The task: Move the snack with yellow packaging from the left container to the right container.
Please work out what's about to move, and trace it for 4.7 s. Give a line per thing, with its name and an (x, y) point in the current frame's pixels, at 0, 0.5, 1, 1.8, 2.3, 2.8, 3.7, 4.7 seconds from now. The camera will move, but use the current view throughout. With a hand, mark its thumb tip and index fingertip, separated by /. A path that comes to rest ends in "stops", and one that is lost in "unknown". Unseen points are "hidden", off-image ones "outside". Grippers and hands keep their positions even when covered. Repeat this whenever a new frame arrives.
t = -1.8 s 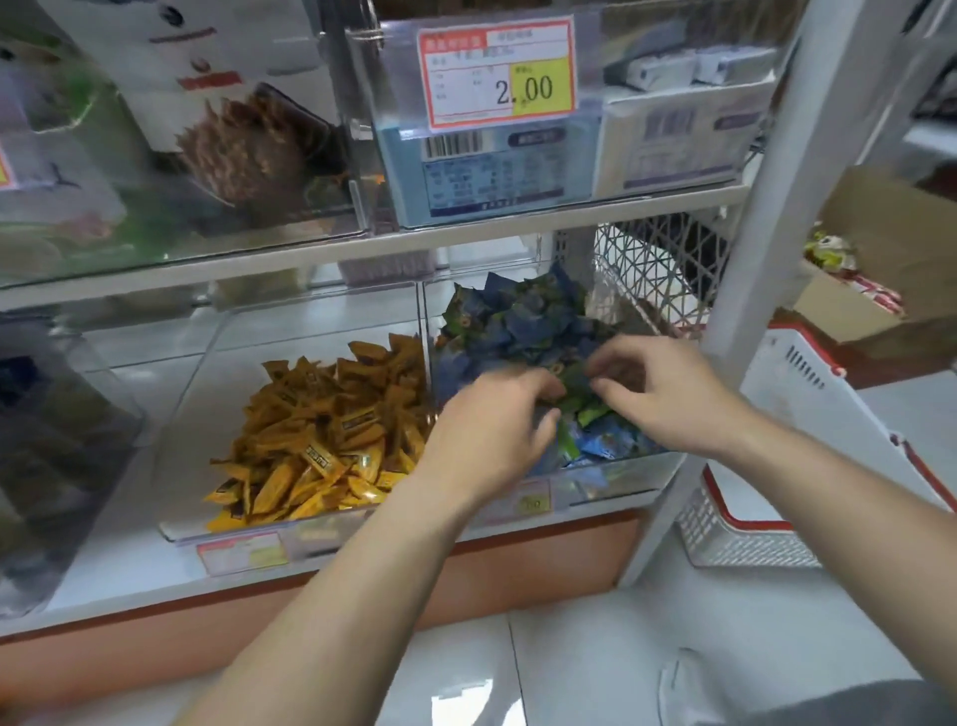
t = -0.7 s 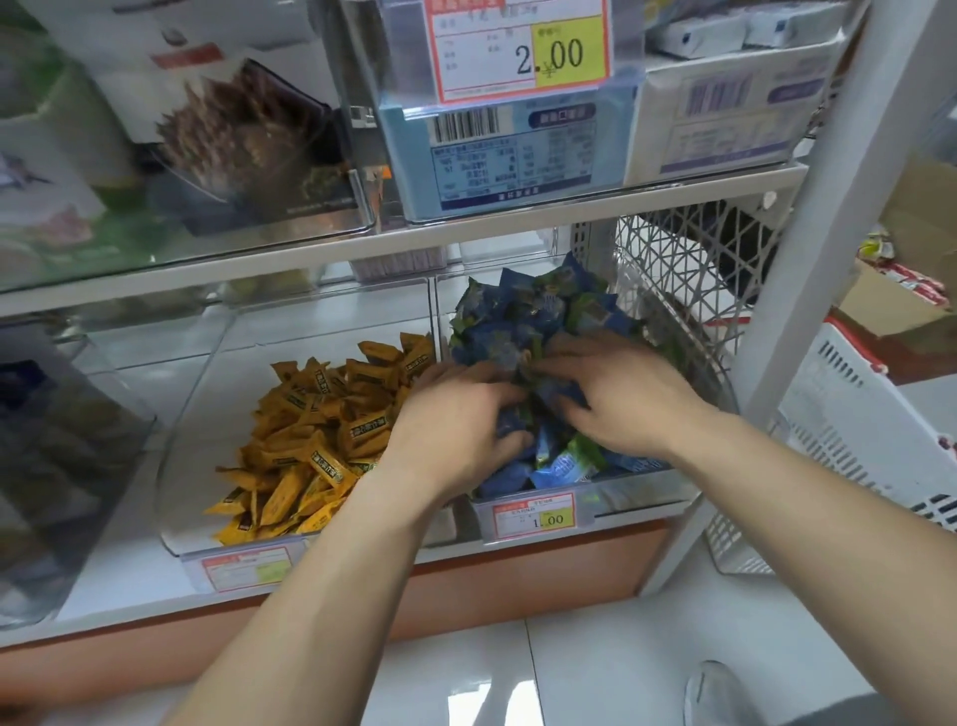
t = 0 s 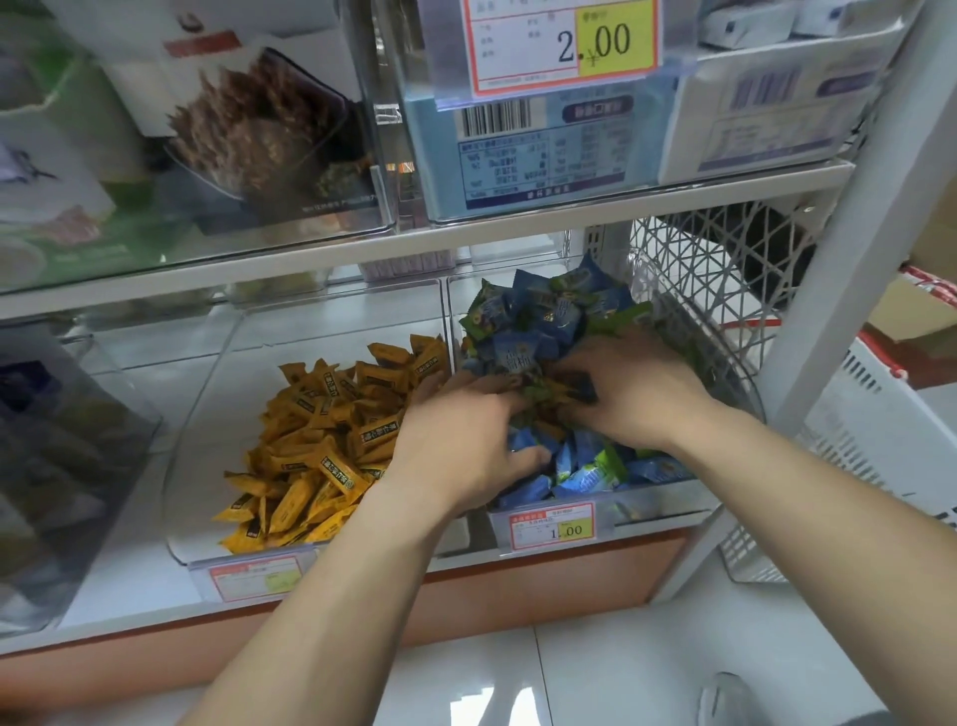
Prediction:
yellow snack packet: (553, 388) (574, 354) (506, 366) (500, 371) (500, 376) (499, 350) (415, 346) hidden
bunch of yellow snack packets: hidden hidden hidden (575, 383) (574, 382) (600, 350) (457, 364) hidden
left hand: (555, 444)/(534, 393) (565, 397)/(529, 342) (515, 375)/(505, 362) (513, 379)/(508, 383) (513, 385)/(514, 388) (516, 355)/(514, 350) (466, 354)/(450, 346) (534, 442)/(529, 406)
right hand: (553, 409)/(550, 376) (581, 337)/(584, 312) (553, 417)/(541, 380) (568, 384)/(564, 375) (553, 400)/(544, 394) (589, 339)/(585, 325) (506, 339)/(503, 326) (556, 436)/(562, 430)

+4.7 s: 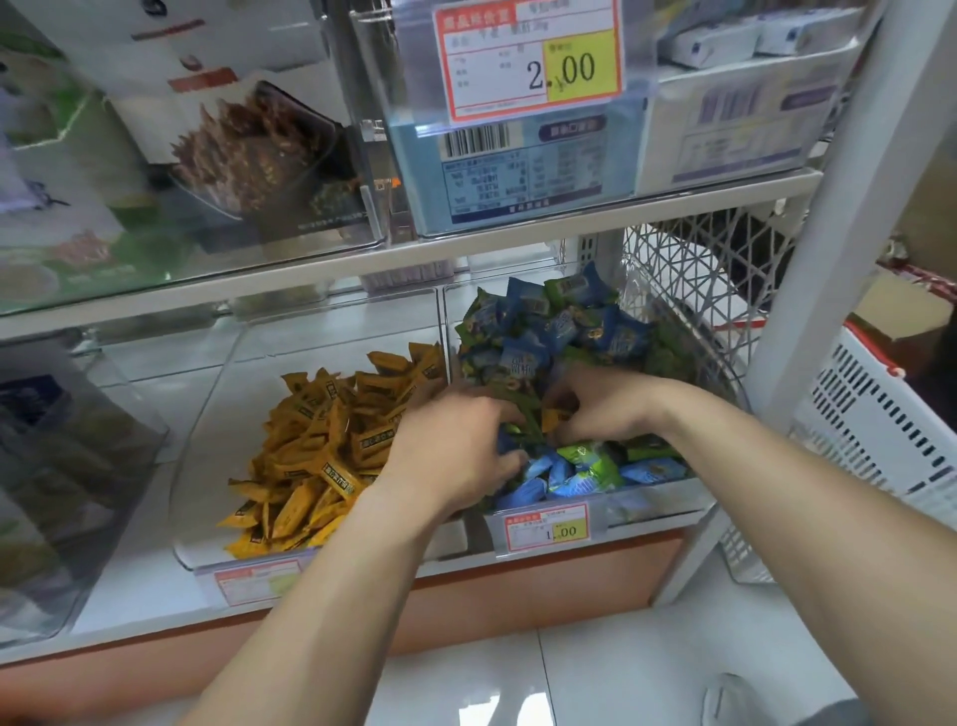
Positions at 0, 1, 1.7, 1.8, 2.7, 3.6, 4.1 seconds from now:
yellow snack packet: (552, 421) (592, 346) (516, 349) (513, 355) (479, 321) hidden hidden
bunch of yellow snack packets: hidden (574, 413) (574, 413) (566, 418) (529, 335) hidden hidden
left hand: (529, 445)/(524, 410) (545, 427)/(529, 394) (519, 361)/(509, 335) (515, 365)/(504, 338) (481, 335)/(480, 325) (487, 392)/(472, 384) (541, 455)/(537, 420)
right hand: (551, 439)/(557, 433) (573, 365)/(570, 344) (541, 378)/(541, 374) (553, 441)/(557, 414) (516, 361)/(533, 322) (557, 417)/(563, 427) (571, 425)/(561, 417)

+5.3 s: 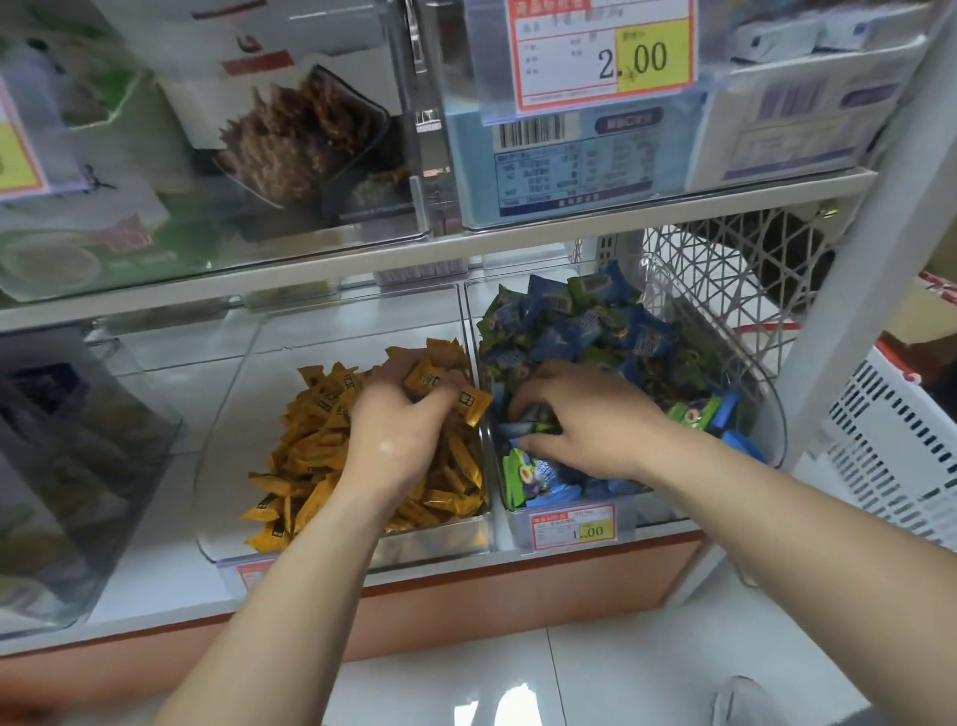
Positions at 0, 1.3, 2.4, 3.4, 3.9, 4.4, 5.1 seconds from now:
yellow snack packet: (452, 391) (445, 396) (424, 395) (449, 379) hidden hidden hidden
bunch of yellow snack packets: hidden hidden (531, 411) (504, 336) (446, 334) hidden hidden
left hand: (455, 370)/(450, 357) (451, 375)/(449, 364) (431, 376)/(430, 366) (426, 359)/(438, 349) (430, 361)/(423, 346) (403, 388)/(395, 359) (534, 392)/(513, 334)
right hand: (510, 440)/(509, 410) (534, 426)/(536, 436) (521, 444)/(505, 409) (503, 330)/(508, 306) (457, 327)/(452, 319) (507, 356)/(501, 348) (546, 392)/(547, 368)

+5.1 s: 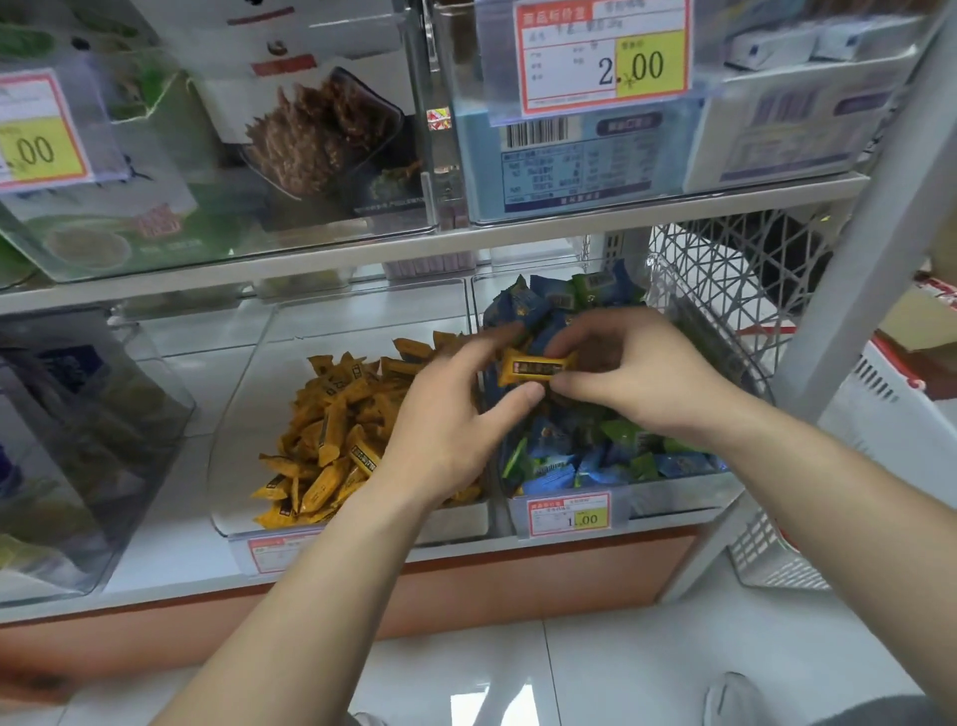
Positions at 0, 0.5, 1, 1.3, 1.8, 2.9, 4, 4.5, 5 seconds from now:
yellow snack packet: (534, 368) (454, 372) (456, 387) (454, 391) (446, 392) (427, 398) (498, 327) (381, 342) hidden
yellow snack packet: hidden (525, 487) (525, 487) (527, 478) (524, 481) (532, 468) (529, 320) (409, 354) hidden
left hand: (535, 383)/(517, 327) (459, 369)/(456, 355) (461, 379)/(456, 373) (461, 383)/(455, 377) (452, 382)/(447, 374) (431, 390)/(428, 381) (544, 316)/(498, 306) (420, 338)/(398, 326) (448, 429)/(443, 377)
right hand: (547, 383)/(548, 360) (534, 473)/(534, 485) (563, 444)/(517, 474) (541, 456)/(515, 456) (511, 462)/(537, 467) (538, 473)/(525, 443) (537, 354)/(538, 357) (539, 357)/(532, 342) (507, 457)/(498, 440)

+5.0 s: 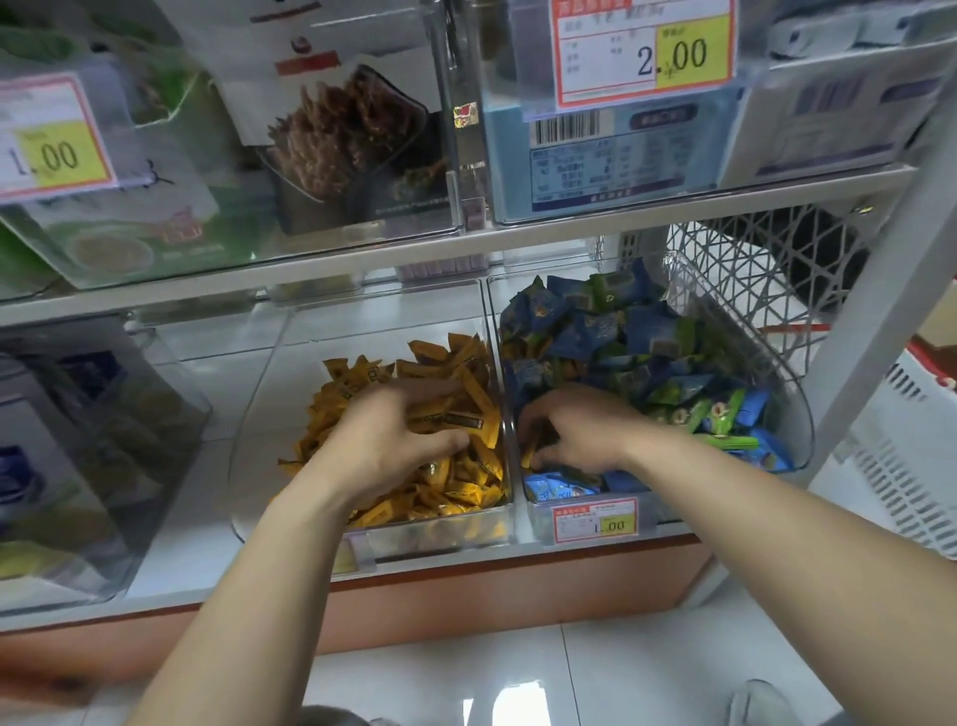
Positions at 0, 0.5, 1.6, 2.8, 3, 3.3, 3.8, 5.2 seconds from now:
yellow snack packet: (531, 454) (528, 360) hidden hidden hidden hidden hidden hidden
bunch of yellow snack packets: hidden hidden hidden hidden hidden (553, 348) (541, 343) (422, 370)
left hand: (468, 434)/(462, 380) (504, 359)/(498, 333) (524, 397)/(500, 346) (529, 398)/(501, 338) (530, 398)/(506, 344) (535, 395)/(506, 343) (533, 394)/(508, 342) (446, 369)/(413, 312)
right hand: (526, 460)/(517, 443) (547, 328)/(553, 335) (559, 350)/(549, 322) (541, 391)/(548, 406) (537, 343)/(556, 337) (532, 376)/(554, 353) (523, 361)/(539, 352) (559, 316)/(550, 308)

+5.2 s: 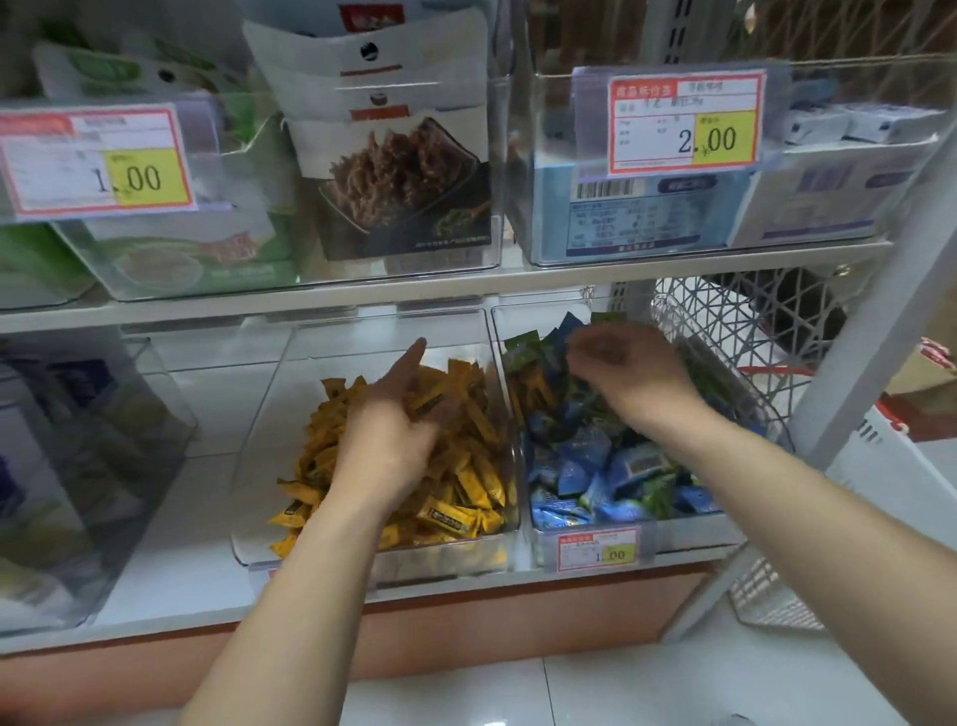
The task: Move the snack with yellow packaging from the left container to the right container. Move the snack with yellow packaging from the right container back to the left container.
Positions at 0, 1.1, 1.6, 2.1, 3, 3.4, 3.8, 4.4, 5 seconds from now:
bunch of yellow snack packets: (534, 389) (524, 384) (573, 319) (584, 390) hidden hidden hidden hidden hidden
left hand: (457, 395)/(427, 338) (545, 449)/(513, 395) (539, 425)/(500, 379) (612, 416)/(584, 346) (543, 368)/(537, 347) (581, 384)/(564, 374) (589, 389)/(585, 384) (589, 352)/(588, 342) (567, 355)/(568, 343)
right hand: (567, 350)/(560, 342) (509, 419)/(506, 394) (555, 323)/(565, 309) (607, 359)/(607, 357) (577, 438)/(578, 399) (593, 445)/(587, 409) (603, 447)/(592, 409) (603, 449)/(598, 420) (612, 435)/(606, 377)

